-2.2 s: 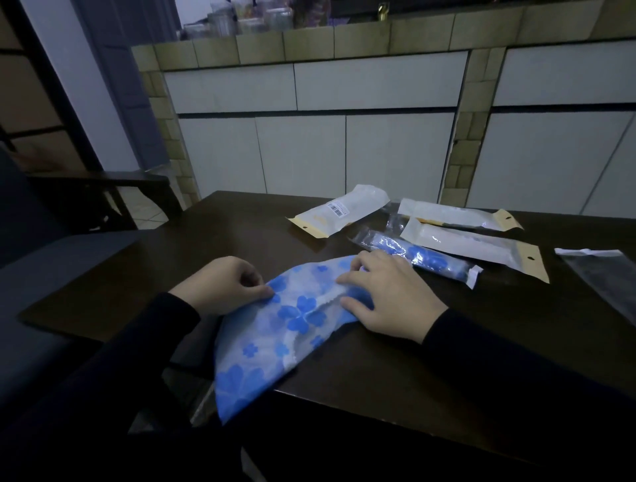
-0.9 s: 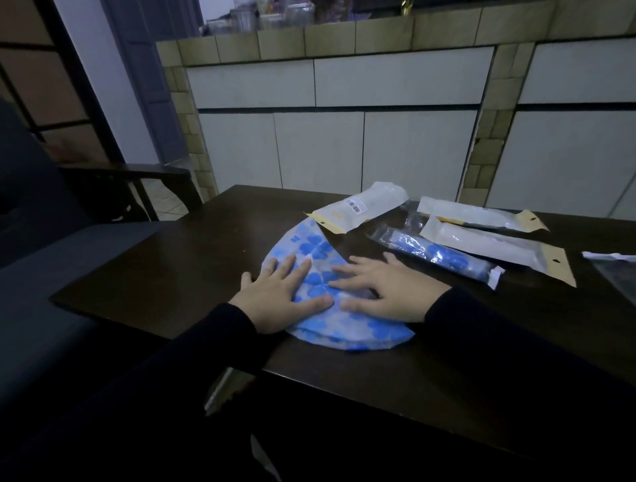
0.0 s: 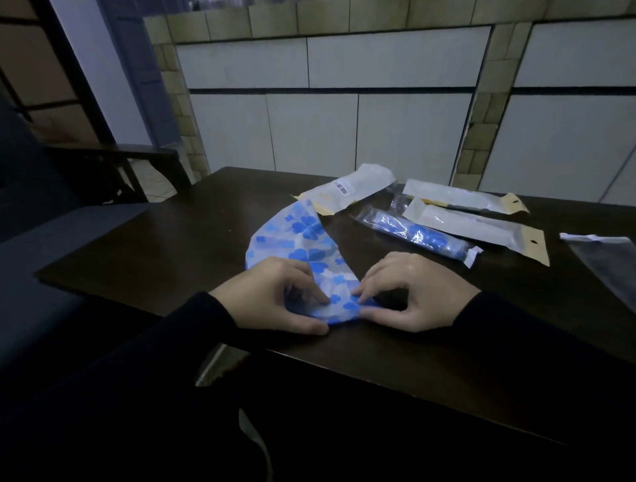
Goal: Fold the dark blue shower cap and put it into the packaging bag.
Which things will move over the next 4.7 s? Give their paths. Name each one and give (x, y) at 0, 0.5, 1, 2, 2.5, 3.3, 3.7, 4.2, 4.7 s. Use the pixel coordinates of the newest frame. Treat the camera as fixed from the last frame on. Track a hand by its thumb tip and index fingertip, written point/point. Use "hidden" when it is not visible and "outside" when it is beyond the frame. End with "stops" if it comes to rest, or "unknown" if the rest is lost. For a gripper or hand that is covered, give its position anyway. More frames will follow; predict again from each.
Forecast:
blue floral shower cap: (306, 260) (304, 255) (300, 251) (315, 252) (316, 249) stops
left hand: (329, 330)/(330, 305) (325, 302)/(316, 307) (320, 301)/(328, 296) (317, 295)/(307, 302) (315, 292)/(316, 285) (310, 287)/(298, 294) (309, 279)/(299, 284) (299, 295)/(303, 284) (302, 278)/(291, 288)
right hand: (358, 314)/(356, 305) (353, 283)/(360, 296) (341, 282)/(356, 273) (348, 275)/(352, 284) (342, 276)/(345, 277) (343, 273)/(348, 283) (343, 268)/(351, 273) (335, 286)/(339, 275) (344, 264)/(351, 273)

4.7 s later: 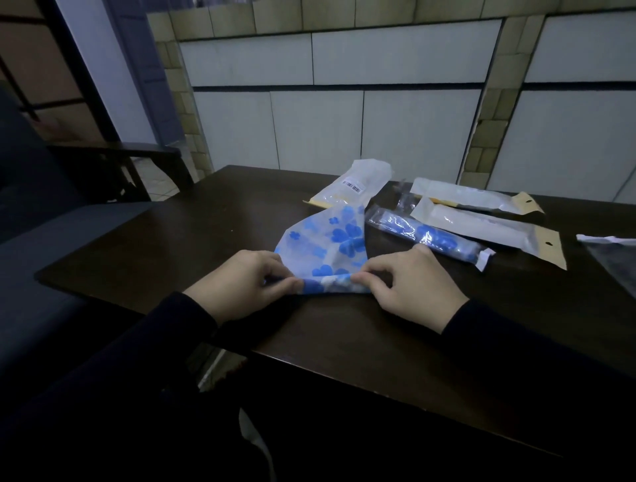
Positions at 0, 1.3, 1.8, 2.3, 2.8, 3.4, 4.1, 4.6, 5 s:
blue floral shower cap: (326, 251) (329, 249) (335, 259) (337, 254) (337, 253) (342, 263) (342, 258) (345, 272) (346, 272)
left hand: (306, 281)/(295, 292) (309, 285)/(308, 283) (310, 278)/(307, 282) (302, 281)/(327, 285) (322, 289)/(317, 285) (321, 271)/(315, 269) (333, 278)/(328, 275) (326, 271)/(319, 280) (325, 271)/(325, 270)
right hand: (350, 267)/(357, 276) (347, 276)/(345, 277) (350, 266)/(358, 278) (356, 279)/(353, 285) (356, 283)/(360, 282) (358, 265)/(355, 264) (354, 274)/(346, 263) (359, 266)/(361, 272) (359, 257)/(362, 263)

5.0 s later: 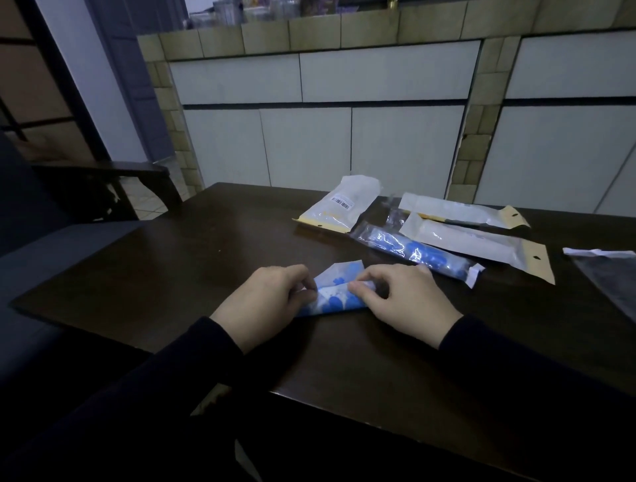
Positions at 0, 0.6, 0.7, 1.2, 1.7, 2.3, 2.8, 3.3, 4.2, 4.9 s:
blue floral shower cap: (335, 293) (337, 291) (337, 291) (338, 295) (335, 293) (334, 290) (333, 288) (336, 284) (386, 282) (551, 262)
clear bag with white header: (608, 280) (608, 280) (608, 280) (608, 280) (608, 280) (608, 280) (608, 280) (608, 280) (608, 280) outside
left hand: (314, 292)/(314, 291) (330, 309)/(326, 289) (327, 302)/(324, 289) (319, 294)/(321, 289) (320, 290)/(314, 290) (324, 300)/(324, 277) (316, 283)/(314, 285) (328, 297)/(330, 271) (384, 290)/(386, 277) (571, 266)/(557, 256)
right hand: (348, 277)/(352, 283) (343, 295)/(337, 281) (347, 297)/(340, 279) (350, 281)/(346, 278) (346, 274)/(346, 275) (341, 291)/(338, 271) (347, 283)/(338, 272) (343, 281)/(334, 256) (403, 269)/(392, 250) outside/(611, 305)

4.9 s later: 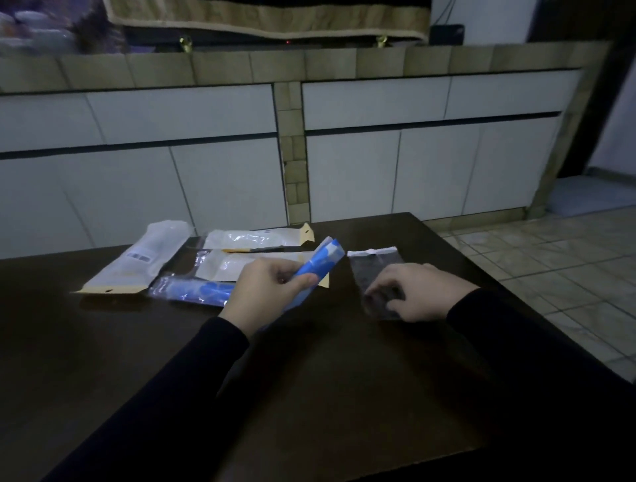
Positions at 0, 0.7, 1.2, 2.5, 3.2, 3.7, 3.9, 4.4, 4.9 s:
blue floral shower cap: (308, 273) (289, 307) (282, 318) (327, 307) (348, 315) (356, 306) (355, 306) (354, 303) (359, 296)
clear bag with white header: (378, 280) (368, 313) (362, 304) (349, 309) (345, 315) (361, 312) (360, 307) (357, 303) (363, 296)
left hand: (317, 274)/(314, 266) (313, 294)/(307, 306) (304, 303)/(300, 309) (313, 299)/(313, 296) (291, 325)/(322, 303) (322, 322)/(334, 319) (325, 332)/(331, 326) (326, 312)/(316, 322) (341, 306)/(327, 306)
right hand: (384, 305)/(359, 293) (326, 318)/(332, 302) (345, 286)/(336, 279) (338, 305)/(326, 285) (362, 313)/(338, 299) (342, 367)/(347, 335) (349, 344)/(354, 340) (357, 308)/(363, 322) (358, 307)/(366, 310)

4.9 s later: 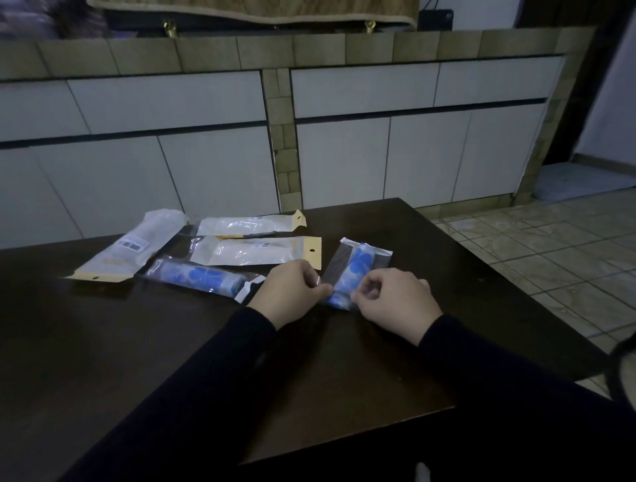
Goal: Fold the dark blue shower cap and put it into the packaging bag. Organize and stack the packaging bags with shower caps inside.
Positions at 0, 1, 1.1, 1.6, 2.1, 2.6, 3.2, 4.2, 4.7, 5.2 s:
blue floral shower cap: (351, 275) (310, 224) (317, 219) (306, 227) (341, 266) (345, 259) (335, 262) stops
clear bag with white header: (354, 274) (308, 223) (318, 218) (304, 221) (340, 265) (344, 258) (332, 261) stops
packaged blue shower cap: (204, 279) (204, 279) (204, 279) (204, 279) (187, 274) (203, 279) (216, 286) (217, 303) (209, 312) (211, 327)
left hand: (334, 286)/(321, 286) (311, 259)/(299, 254) (309, 253)/(287, 238) (298, 249)/(303, 244) (261, 271)/(238, 260) (258, 284)/(237, 273) (179, 271)/(172, 261) (172, 253)/(159, 242) (181, 260)/(180, 249) (186, 260)/(194, 276)
right hand: (350, 286)/(358, 289) (329, 248)/(323, 250) (331, 244)/(328, 246) (330, 243)/(336, 233) (362, 263)/(363, 268) (370, 255)/(373, 263) (244, 279)/(245, 265) (190, 243)/(194, 254) (197, 248)/(188, 238) (213, 263)/(202, 266)

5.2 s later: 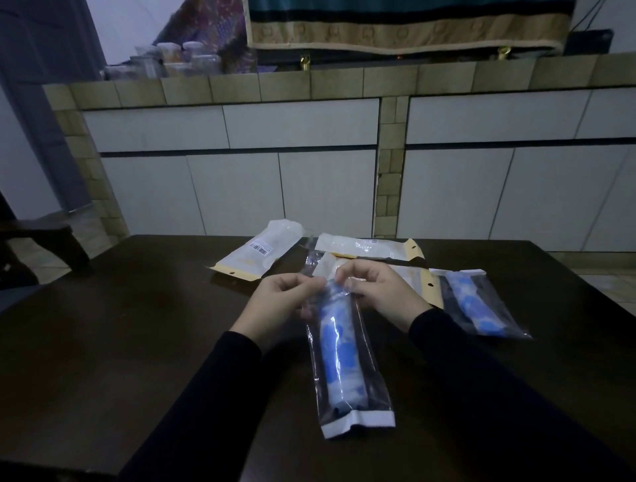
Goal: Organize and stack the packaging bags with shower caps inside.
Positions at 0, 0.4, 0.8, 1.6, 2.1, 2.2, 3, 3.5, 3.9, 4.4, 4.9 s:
packaged blue shower cap: (341, 348) (340, 349) (359, 298) (358, 266) (441, 275) (442, 282) (417, 309) stops
white packet with yellow header: (397, 279) (397, 279) (397, 279) (397, 279) (379, 273) (370, 277) (329, 308) (308, 304) (303, 297) (291, 292) (291, 301)
left hand: (325, 277)/(325, 292) (324, 294)/(321, 275) (311, 239)/(328, 241) (342, 283)/(344, 270) (394, 283)/(388, 265) (388, 282)/(377, 266) (326, 276)/(324, 282) (228, 312)/(268, 305) (284, 299)/(288, 301) (277, 295)/(274, 308) (280, 295)/(274, 313)
right hand: (342, 283)/(336, 284) (334, 300)/(333, 292) (357, 261)/(352, 255) (370, 279)/(369, 275) (449, 278)/(446, 280) (453, 284)/(448, 287) (388, 291)/(396, 286) (292, 330)/(287, 319) (330, 297)/(328, 287) (355, 274)/(349, 282) (315, 301)/(330, 315)

